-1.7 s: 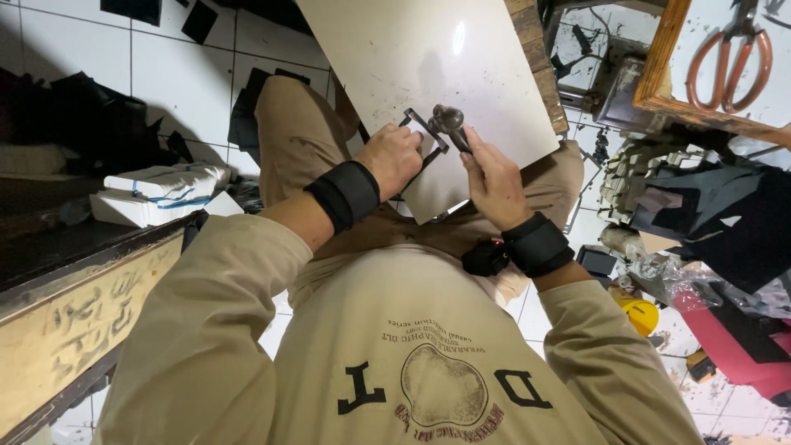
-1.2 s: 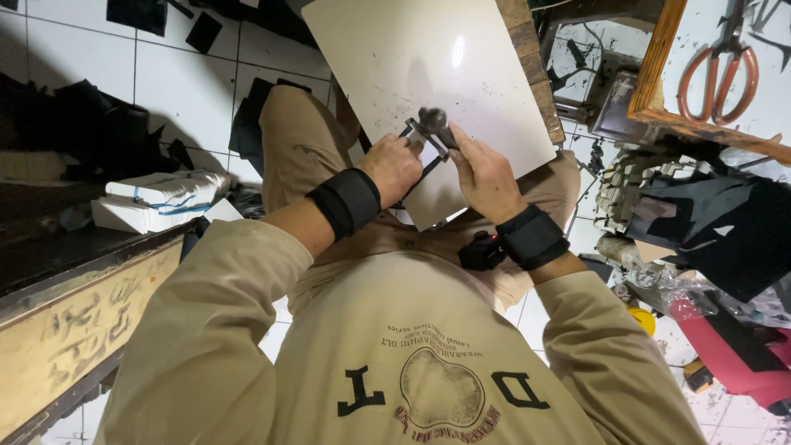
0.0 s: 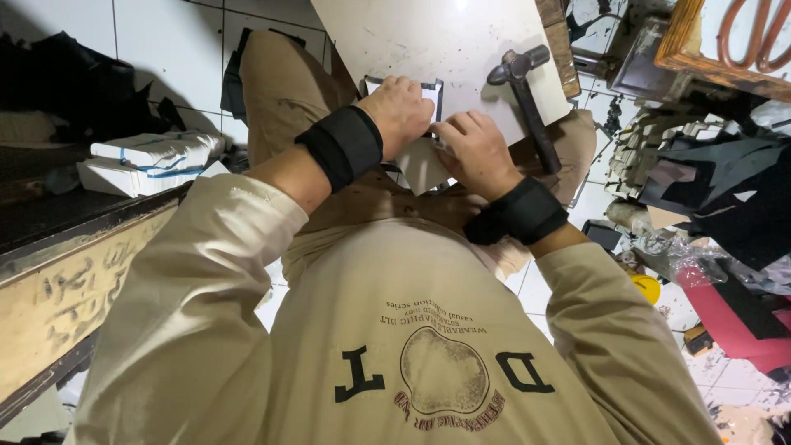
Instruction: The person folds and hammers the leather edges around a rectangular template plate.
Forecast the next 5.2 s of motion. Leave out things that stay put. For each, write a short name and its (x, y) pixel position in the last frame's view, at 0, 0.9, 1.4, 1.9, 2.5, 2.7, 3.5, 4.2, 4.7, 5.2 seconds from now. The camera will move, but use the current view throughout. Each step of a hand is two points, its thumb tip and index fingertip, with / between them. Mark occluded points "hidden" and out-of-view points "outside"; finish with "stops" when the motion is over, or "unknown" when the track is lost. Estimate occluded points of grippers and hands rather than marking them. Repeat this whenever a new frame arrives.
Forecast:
black leather card holder with white template plate: (405, 106) (406, 101) (407, 101) (399, 98) (399, 98) (399, 98) (400, 96) (402, 93) (417, 93) (419, 94)
left hand: (410, 126)/(410, 115) (406, 119)/(410, 114) (411, 114)/(410, 111) (416, 118)/(427, 117) (407, 121)/(427, 124) (408, 121)/(427, 123) (418, 110)/(426, 103) (417, 106)/(424, 100) (417, 107)/(416, 109) (417, 104)/(416, 108)
right hand: (441, 152)/(433, 130) (442, 136)/(441, 130) (437, 130)/(445, 125) (439, 136)/(436, 129) (440, 133)/(433, 126) (438, 133)/(432, 127) (430, 144)/(427, 132) (433, 138)/(431, 133) (428, 148)/(424, 141) (427, 146)/(424, 140)

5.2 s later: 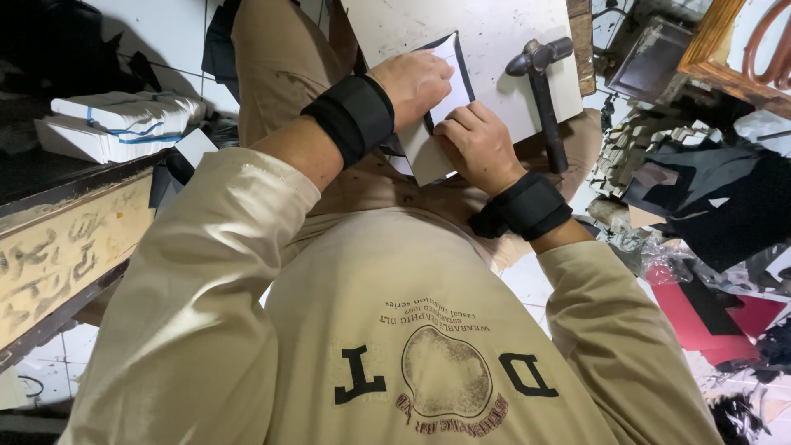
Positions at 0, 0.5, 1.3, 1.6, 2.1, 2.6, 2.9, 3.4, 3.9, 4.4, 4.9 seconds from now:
ball-peen hammer with dark handle: (543, 94) (543, 94) (543, 94) (543, 94) (543, 94) (543, 94) (535, 94) (452, 149) (460, 149) (457, 142) (544, 106)
left hand: (434, 94)/(432, 98) (439, 92)/(434, 98) (438, 95)/(438, 95) (433, 120)/(439, 94) (433, 122)/(433, 97) (429, 114)/(429, 102) (423, 92)/(422, 98) (427, 79)/(425, 84) (434, 89)/(425, 95) (431, 91)/(428, 96) (423, 108)/(425, 111)
right hand: (443, 140)/(441, 133) (451, 138)/(449, 132) (452, 133)/(448, 129) (451, 129)/(451, 123) (451, 133)/(447, 127) (489, 97)/(511, 73) (527, 103)/(538, 83) (454, 152)/(466, 140) (460, 154)/(470, 142) (457, 147)/(470, 138) (537, 115)/(548, 88)

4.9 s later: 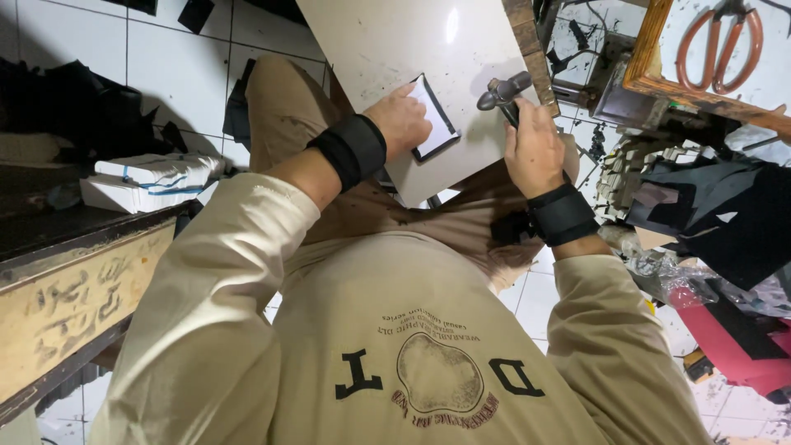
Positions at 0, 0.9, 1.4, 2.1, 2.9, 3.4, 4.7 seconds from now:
black leather card holder with white template plate: (424, 119) (460, 108) (466, 110) (461, 110) (432, 100) stops
left hand: (408, 130)/(411, 134) (428, 107)/(442, 86) (433, 100)/(438, 63) (451, 109)/(462, 71) (418, 137)/(424, 130) (422, 138)/(422, 129) (414, 132)/(417, 107)
right hand: (511, 127)/(516, 102) (504, 126)/(512, 107) (498, 109)/(488, 119) (487, 117)/(486, 118) (440, 154)/(441, 148) (438, 150)/(442, 141) (434, 152)/(433, 140)

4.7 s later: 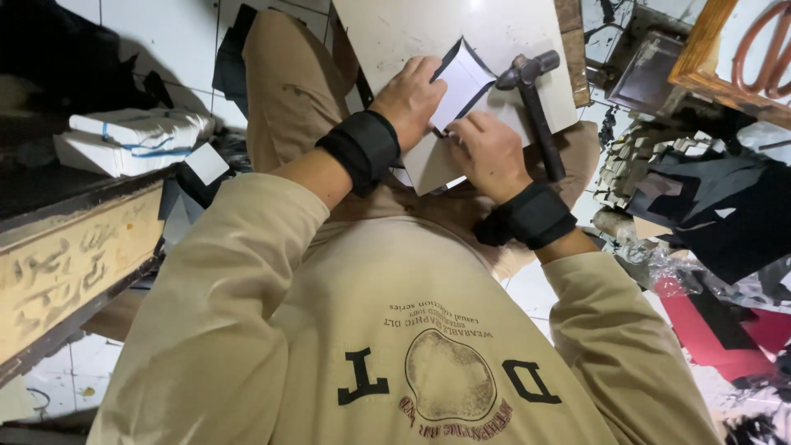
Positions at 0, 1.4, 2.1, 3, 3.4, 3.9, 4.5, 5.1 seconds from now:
ball-peen hammer with dark handle: (534, 106) (534, 106) (534, 106) (534, 106) (534, 106) (516, 120) (458, 147) (463, 151)
left hand: (429, 119)/(436, 93) (430, 115)/(435, 95) (431, 125)/(431, 97) (435, 125)/(434, 92) (435, 124)/(432, 98) (429, 125)/(426, 97) (434, 96)/(428, 100) (424, 98)/(423, 103)
right hand: (452, 145)/(452, 132) (439, 136)/(451, 132) (453, 136)/(452, 131) (454, 134)/(451, 127) (456, 124)/(462, 112) (508, 125)/(518, 109) (457, 154)/(470, 148) (464, 155)/(477, 149)

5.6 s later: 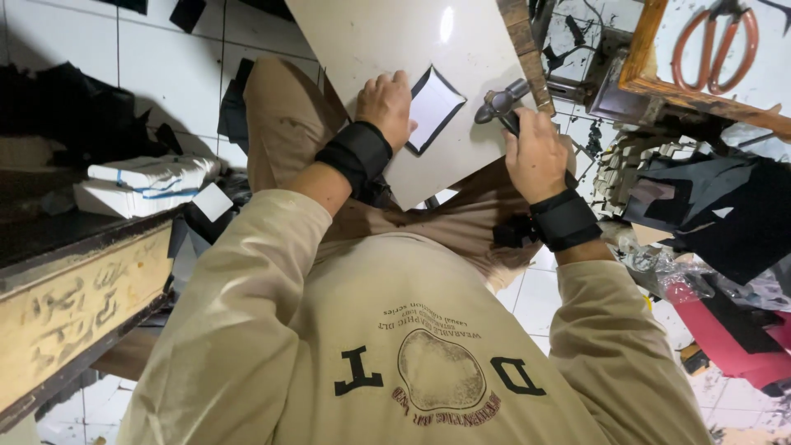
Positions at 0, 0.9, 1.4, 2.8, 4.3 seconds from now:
ball-peen hammer with dark handle: (512, 124) hidden hidden hidden (497, 108)
black leather card holder with white template plate: (430, 110) (465, 91) (464, 98) (459, 105) (443, 96)
left hand: (413, 124)/(399, 88) (444, 75)/(441, 63) (435, 84)/(428, 50) (430, 92)/(427, 72) (416, 79)/(406, 53)
right hand: (506, 134)/(516, 116) (488, 95)/(494, 98) (489, 97)/(517, 66) (483, 104)/(506, 72) (463, 122)/(454, 113)

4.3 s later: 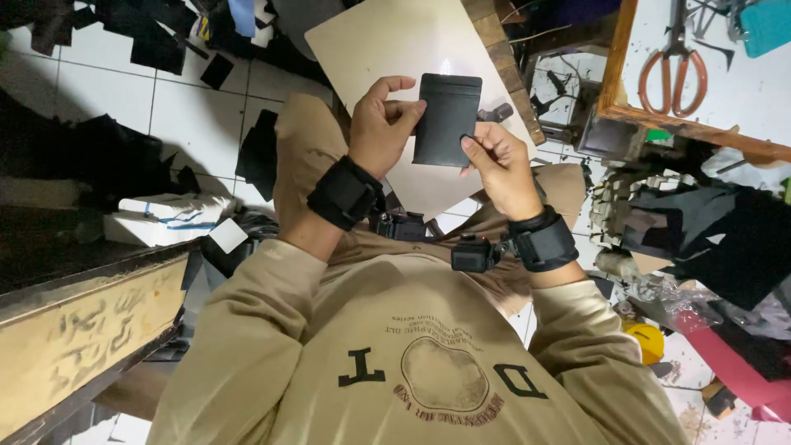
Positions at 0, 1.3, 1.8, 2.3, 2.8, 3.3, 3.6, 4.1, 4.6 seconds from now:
black leather card holder with white template plate: (446, 120) (415, 143) (413, 138) (407, 132) stops
left hand: (422, 106)/(413, 85) (420, 164)/(426, 146) (423, 160)/(424, 144) (422, 163)/(426, 158) (418, 159)/(419, 147) (417, 164)/(416, 149) (419, 164)/(415, 148) (411, 161)/(416, 146) (414, 167)/(413, 145)
right hand: (464, 141)/(456, 134) (436, 172)/(440, 168) (434, 166)/(440, 160) (434, 164)/(434, 157) (427, 155)/(433, 153) (432, 165)/(430, 161) (432, 163)/(429, 158) (424, 168)/(425, 163) (429, 167)/(422, 162)

